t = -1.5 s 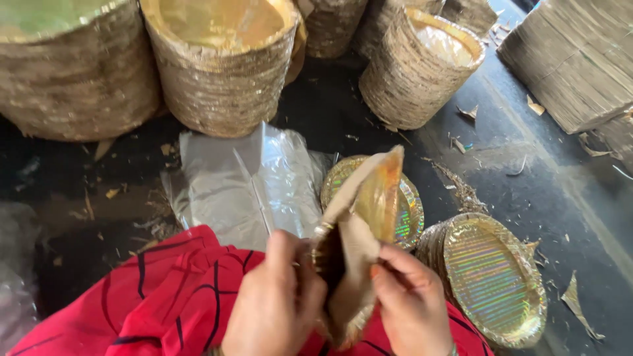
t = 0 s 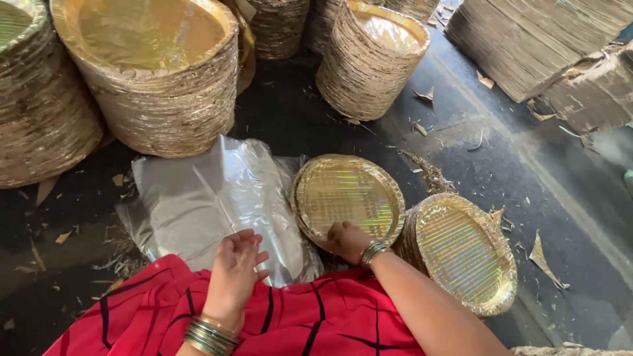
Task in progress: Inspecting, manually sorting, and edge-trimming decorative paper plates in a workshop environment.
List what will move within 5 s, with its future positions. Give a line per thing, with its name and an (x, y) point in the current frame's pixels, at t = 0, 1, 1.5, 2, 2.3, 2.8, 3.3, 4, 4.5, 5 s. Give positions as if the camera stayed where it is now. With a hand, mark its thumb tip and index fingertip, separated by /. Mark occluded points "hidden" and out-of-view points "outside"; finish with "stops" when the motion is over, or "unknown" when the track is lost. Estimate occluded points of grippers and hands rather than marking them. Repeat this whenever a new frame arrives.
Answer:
holographic gold paper plate: (349, 203) (225, 233) stops
holographic gold paper plate: (463, 254) (422, 230) (329, 234) hidden hidden hidden hidden hidden hidden hidden
gold paper plate with printed lettering: hidden (413, 234) (309, 231) (306, 248) (303, 246) (297, 248) (298, 248) (304, 250) stops
left hand: (254, 242)/(250, 236) (248, 260)/(258, 247) (295, 326)/(290, 235) (316, 343)/(306, 249) (314, 348)/(303, 251) (300, 340)/(302, 259) (301, 335)/(294, 257) (301, 340)/(293, 260) stops
right hand: (333, 239)/(332, 230) (435, 266)/(431, 250) (316, 322)/(307, 241) (345, 292)/(336, 252) (338, 304)/(334, 253) (341, 307)/(329, 261) (340, 302)/(337, 293) stops

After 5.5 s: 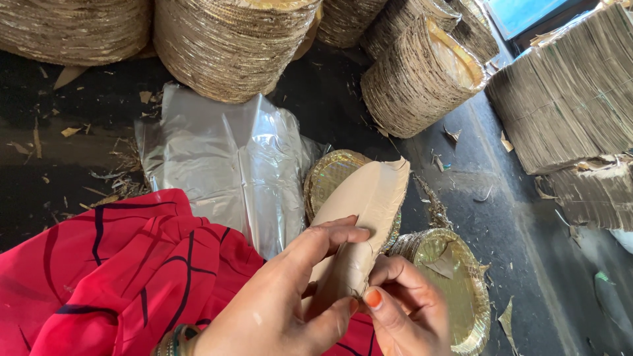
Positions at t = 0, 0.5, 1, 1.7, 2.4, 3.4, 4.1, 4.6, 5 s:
holographic gold paper plate: hidden hidden hidden hidden hidden (362, 238) (429, 221) (364, 201) (416, 214)
gold paper plate with printed lettering: hidden hidden hidden hidden hidden hidden (284, 175) (273, 129) (409, 159)
left hand: (344, 314)/(361, 237) (353, 310)/(358, 247) (354, 307)/(355, 250) (348, 308)/(342, 277) (346, 298)/(335, 286) (331, 274)/(326, 261) (196, 157)/(195, 168) (173, 143)/(174, 173) (259, 179)/(263, 190)
right hand: (375, 295)/(369, 284) (375, 295)/(371, 278) (370, 301)/(368, 286) (369, 305)/(368, 290) (353, 295)/(376, 272) (356, 278)/(363, 279) (513, 237)/(505, 229) (323, 222)/(324, 223) (333, 255)/(340, 226)

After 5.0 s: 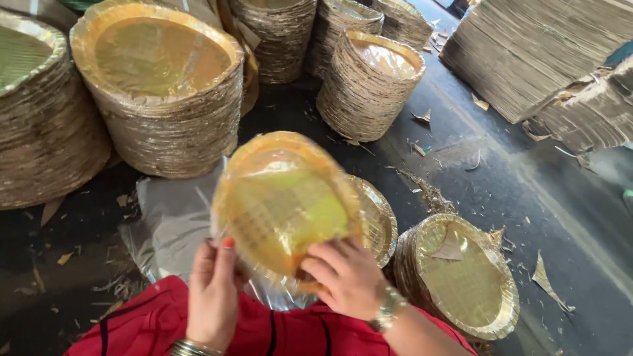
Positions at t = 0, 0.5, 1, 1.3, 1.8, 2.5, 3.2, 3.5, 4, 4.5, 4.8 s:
gold paper plate with printed lettering: (287, 210) (343, 218) (352, 223) stops
holographic gold paper plate: (465, 276) (465, 276) (465, 276) (451, 259) (434, 197) (320, 272) (334, 266) (330, 267) stops
triangular foil paper scrap: (449, 246) (449, 246) (449, 246) (449, 246) (495, 131) (279, 190) (278, 202) hidden hidden hidden (273, 204)
left hand: (220, 239)/(229, 247) (242, 252)/(245, 251) (238, 254)/(238, 250) (236, 254)/(238, 249) (272, 269)/(282, 246) (313, 325)/(314, 261) (327, 341)/(324, 279) (329, 344)/(317, 278) (322, 340)/(312, 277) stops
right hand: (312, 285)/(309, 256) (318, 264)/(326, 251) (408, 288)/(415, 269) (415, 279)/(419, 268) (436, 270)/(431, 240) (345, 326)/(332, 280) (362, 315)/(352, 285) (352, 325)/(345, 297) stops

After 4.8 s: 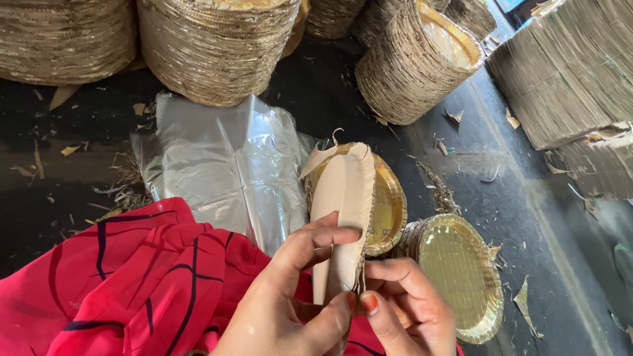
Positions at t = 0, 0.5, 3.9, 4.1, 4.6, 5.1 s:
holographic gold paper plate: (365, 237) (366, 238) (299, 194) (334, 210) (513, 173) (364, 203)
gold paper plate with printed lettering: hidden hidden hidden (399, 307) (278, 186) (224, 133)
triangular foil paper scrap: (316, 158) hidden hidden hidden hidden (273, 222)
left hand: (349, 307)/(351, 239) (348, 307)/(352, 242) (245, 215)/(230, 182) (287, 243)/(280, 181) (189, 182)/(173, 133) (163, 166)/(128, 136)

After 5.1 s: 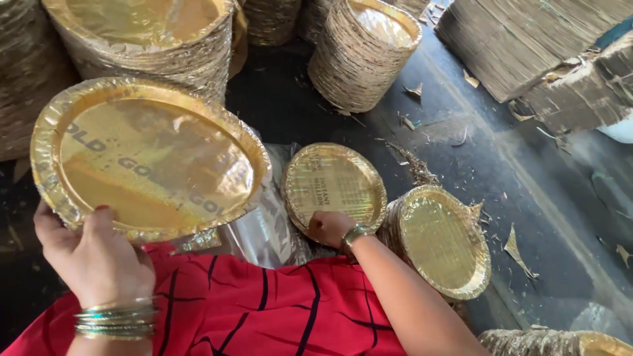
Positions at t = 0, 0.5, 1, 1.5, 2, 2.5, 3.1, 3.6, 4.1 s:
holographic gold paper plate: (334, 192) (324, 211) hidden hidden hidden hidden hidden hidden hidden
gold paper plate with printed lettering: (150, 160) (322, 143) (334, 189) (347, 179) stops
holographic gold paper plate: (443, 241) (443, 241) (443, 241) (443, 241) (452, 233) (269, 240) (249, 264) (276, 241) (258, 236)
left hand: (103, 203)/(61, 182) (247, 208)/(237, 191) (240, 226)/(240, 213) (239, 231)/(239, 218) (238, 228)/(241, 218) (242, 235)/(207, 184) (310, 279)/(308, 219) (316, 288)/(322, 235) (319, 288)/(313, 239)
right hand: (314, 229)/(317, 221) (346, 199)/(336, 193) (315, 243)/(316, 221) (372, 214)/(375, 204) (412, 237)/(412, 227) (283, 303)/(275, 267) (317, 300)/(312, 235) (351, 265)/(346, 238) (345, 279)/(346, 258)

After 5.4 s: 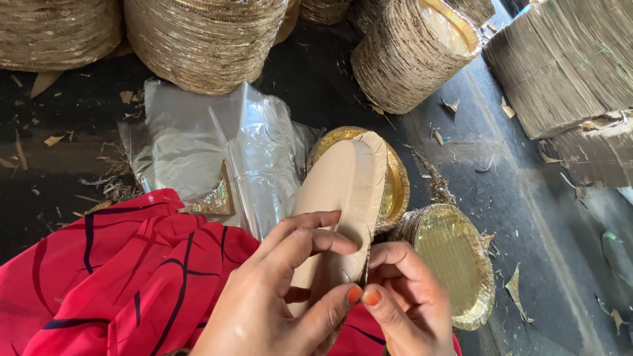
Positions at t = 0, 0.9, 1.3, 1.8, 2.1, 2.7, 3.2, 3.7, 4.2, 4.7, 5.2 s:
holographic gold paper plate: (374, 227) (352, 227) (343, 226) (443, 189) (396, 139) (412, 176) hidden hidden hidden hidden hidden
gold paper plate with printed lettering: hidden hidden (448, 178) (248, 154) (219, 117) (379, 130) (396, 173) (388, 181) stops
holographic gold paper plate: (452, 265) (452, 265) (452, 265) (452, 265) (452, 265) (452, 265) (452, 265) (452, 265) (458, 255) (486, 228) (319, 212)
left hand: (352, 295)/(348, 247) (307, 256)/(306, 238) (301, 252)/(293, 233) (162, 170)/(147, 138) (149, 154)/(116, 130) (243, 177)/(218, 142) (262, 196)/(264, 186) (261, 195)/(265, 186) (261, 196)/(267, 189) (272, 203)/(279, 197) (249, 192)/(254, 171)
right hand: (374, 291)/(368, 263) (363, 257)/(358, 222) (341, 272)/(320, 240) (521, 219)/(529, 202) (387, 184)/(385, 180) (323, 234)/(339, 193) (338, 214)/(342, 206) (403, 255)/(425, 235) (422, 256)/(422, 244) (480, 238)/(478, 228) (334, 275)/(324, 254)

